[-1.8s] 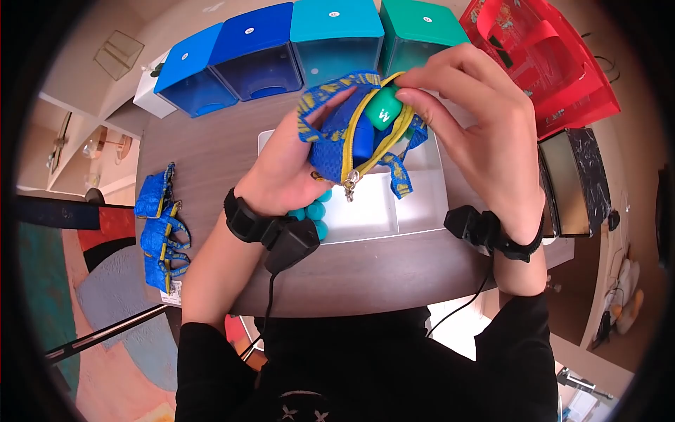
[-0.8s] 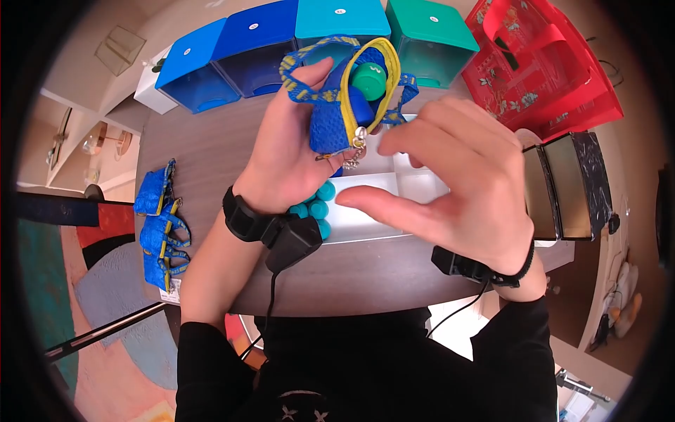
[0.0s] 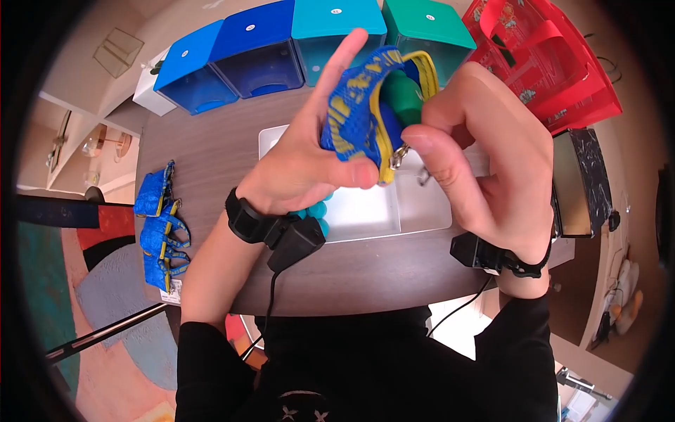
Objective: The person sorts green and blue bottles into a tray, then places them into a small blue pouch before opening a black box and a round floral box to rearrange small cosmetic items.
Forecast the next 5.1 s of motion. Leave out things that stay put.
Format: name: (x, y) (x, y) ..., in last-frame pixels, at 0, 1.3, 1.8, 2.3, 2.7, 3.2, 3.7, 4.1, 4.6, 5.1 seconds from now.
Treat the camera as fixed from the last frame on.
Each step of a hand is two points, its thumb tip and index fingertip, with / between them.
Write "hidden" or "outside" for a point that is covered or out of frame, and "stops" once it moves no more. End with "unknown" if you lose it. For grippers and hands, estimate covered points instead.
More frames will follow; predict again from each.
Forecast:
small blue pouch with yellow zipper: (374, 114) (372, 128) (358, 138) (356, 142) (357, 159) (347, 134) (349, 148) (339, 145) (329, 101) (305, 90)
left hand: (386, 177)/(364, 42) (337, 83)/(390, 58) (353, 80)/(396, 73) (349, 100)/(396, 85) (351, 117)/(400, 97) (327, 79)/(376, 64) (353, 97)/(391, 85) (342, 88)/(384, 80) (312, 56)/(340, 60) (283, 50)/(310, 49)
right hand: (408, 136)/(435, 127) (436, 79)/(455, 78) (386, 155)/(405, 125) (401, 115)/(427, 97) (398, 120)/(428, 94) (411, 113)/(415, 92) (412, 150)/(421, 127) (401, 155)/(403, 135) (417, 119)/(419, 98) (374, 213)/(351, 197)

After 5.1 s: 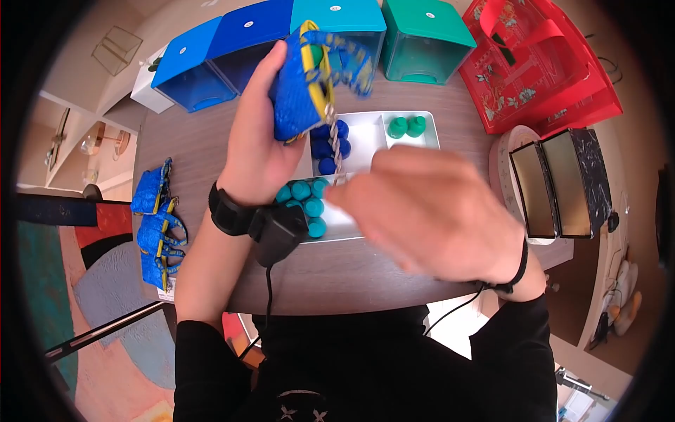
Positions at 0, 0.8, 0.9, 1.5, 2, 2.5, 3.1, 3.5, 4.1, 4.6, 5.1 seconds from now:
small blue pouch with yellow zipper: (303, 87) (341, 115) (342, 117) (357, 138) (352, 132) (356, 148) (346, 117) (358, 122) (376, 181) (404, 131) (399, 169)
small green bottle: hidden (356, 81) (359, 84) (371, 92) (383, 100) (391, 127) (378, 80) (397, 92) (421, 123) (442, 154) (434, 193)
small blue bottle: hidden (338, 131) (341, 134) (353, 135) (361, 135) hidden hidden hidden hidden hidden hidden
left hand: (281, 46)/(308, 45) (315, 64)/(368, 66) (318, 66)/(371, 69) (341, 81)/(391, 84) (337, 81)/(391, 79) (351, 88)/(401, 84) (324, 67)/(373, 64) (327, 79)/(381, 60) (351, 100)/(421, 106) (396, 128)/(377, 79) (409, 145)/(406, 117)
right hand: (371, 211)/(348, 195) (385, 159)/(360, 133) (386, 164)/(360, 140) (382, 168)/(382, 149) (412, 112)/(416, 92) (404, 143)/(415, 115) (363, 193)/(389, 151) (412, 161)/(420, 139) (398, 154)/(413, 137) (433, 120)/(441, 106) (425, 124)/(429, 94)

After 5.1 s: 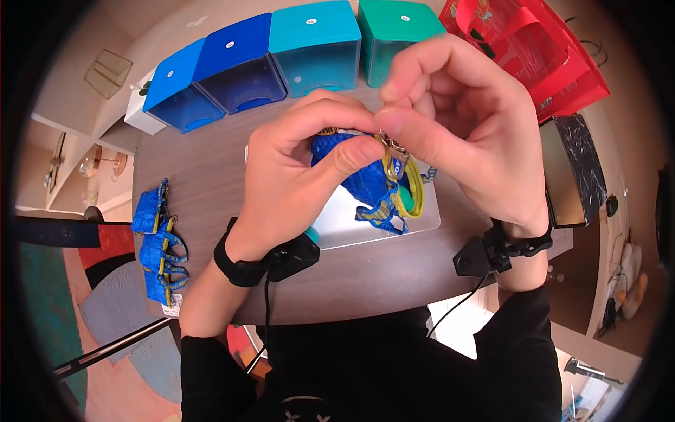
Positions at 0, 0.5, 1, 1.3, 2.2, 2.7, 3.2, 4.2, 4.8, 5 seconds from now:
small blue pouch with yellow zipper: (369, 177) (347, 157) (329, 141) (295, 117) (313, 114) (130, 149) (150, 173) stops
small green bottle: (406, 197) (383, 175) hidden hidden hidden hidden hidden hidden hidden hidden
left hand: (379, 153)/(375, 126) (339, 111)/(342, 106) (282, 85)/(293, 75) (242, 75)/(256, 60) (321, 137)/(299, 49) (121, 162)/(113, 154) (133, 193)/(137, 176) (349, 258)/(399, 191) (347, 245)/(383, 191) (347, 246)/(381, 192)
right hand: (389, 131)/(391, 101) (393, 160)/(383, 141) (392, 169)/(385, 162) (391, 175)/(383, 169) (350, 139)/(366, 103) (367, 152)/(371, 111) (358, 192)/(356, 169) (391, 138)/(395, 124) (395, 129)/(401, 118) (394, 133)/(399, 121)

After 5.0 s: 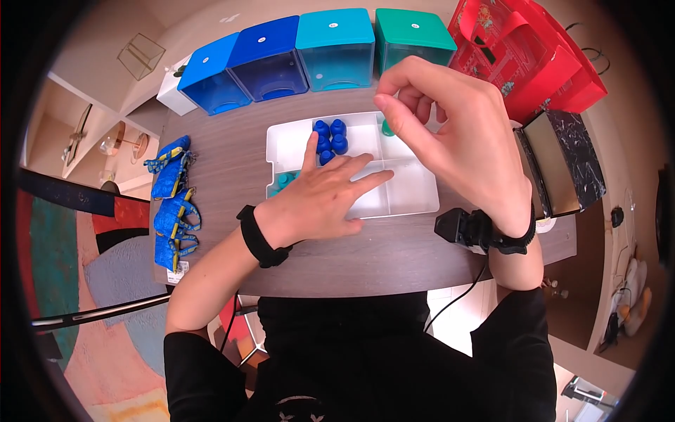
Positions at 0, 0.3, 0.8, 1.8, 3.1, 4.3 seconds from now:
white divided tray: (352, 166) (334, 166) (278, 153) (243, 134) stops
left hand: (353, 222)/(387, 174) (329, 223)/(368, 176) (268, 210)/(298, 162) (232, 184)/(258, 142) (260, 205)/(269, 181) (263, 162)/(297, 150)
right hand: (390, 102)/(395, 94) (389, 104)/(393, 98) (382, 110)/(387, 103) (373, 121)/(382, 115) (401, 168)/(400, 173) (382, 146)/(373, 148)

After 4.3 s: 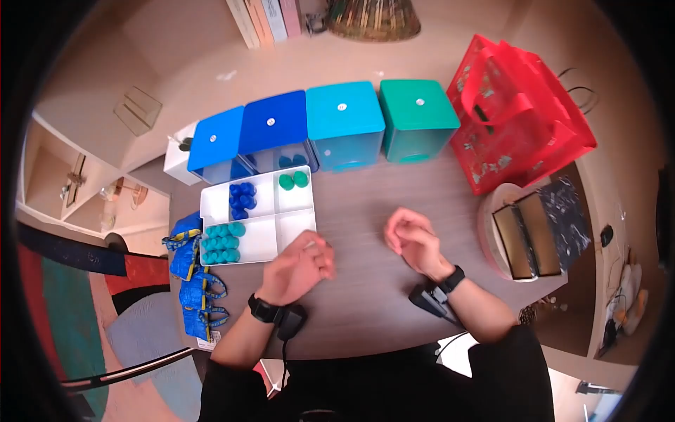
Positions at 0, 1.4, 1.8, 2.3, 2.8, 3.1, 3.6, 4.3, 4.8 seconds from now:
left hand: (295, 262)/(322, 246) (327, 295)/(348, 275) (318, 274)/(338, 256) (319, 265)/(335, 248) (315, 259)/(328, 245) (315, 253)/(326, 240) (340, 261)/(350, 252) (339, 285)/(351, 275) (336, 274)/(347, 262)
right hand: (394, 234)/(386, 236) (383, 262)/(379, 267) (382, 253)/(378, 260) (384, 247)/(380, 254) (380, 249)/(377, 256) (379, 251)/(376, 259) (357, 241)/(354, 248) (366, 264)/(367, 269) (362, 263)/(359, 268)

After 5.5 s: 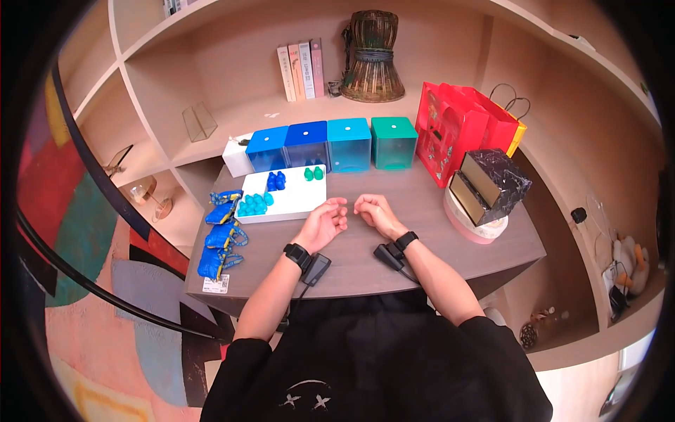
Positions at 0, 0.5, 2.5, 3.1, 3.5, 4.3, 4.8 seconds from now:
right hand: (357, 207)/(355, 211) (357, 207)/(356, 212) (357, 205)/(355, 211) (358, 206)/(356, 211) (358, 206)/(356, 211) (436, 144)/(442, 141) (483, 169)/(499, 150)

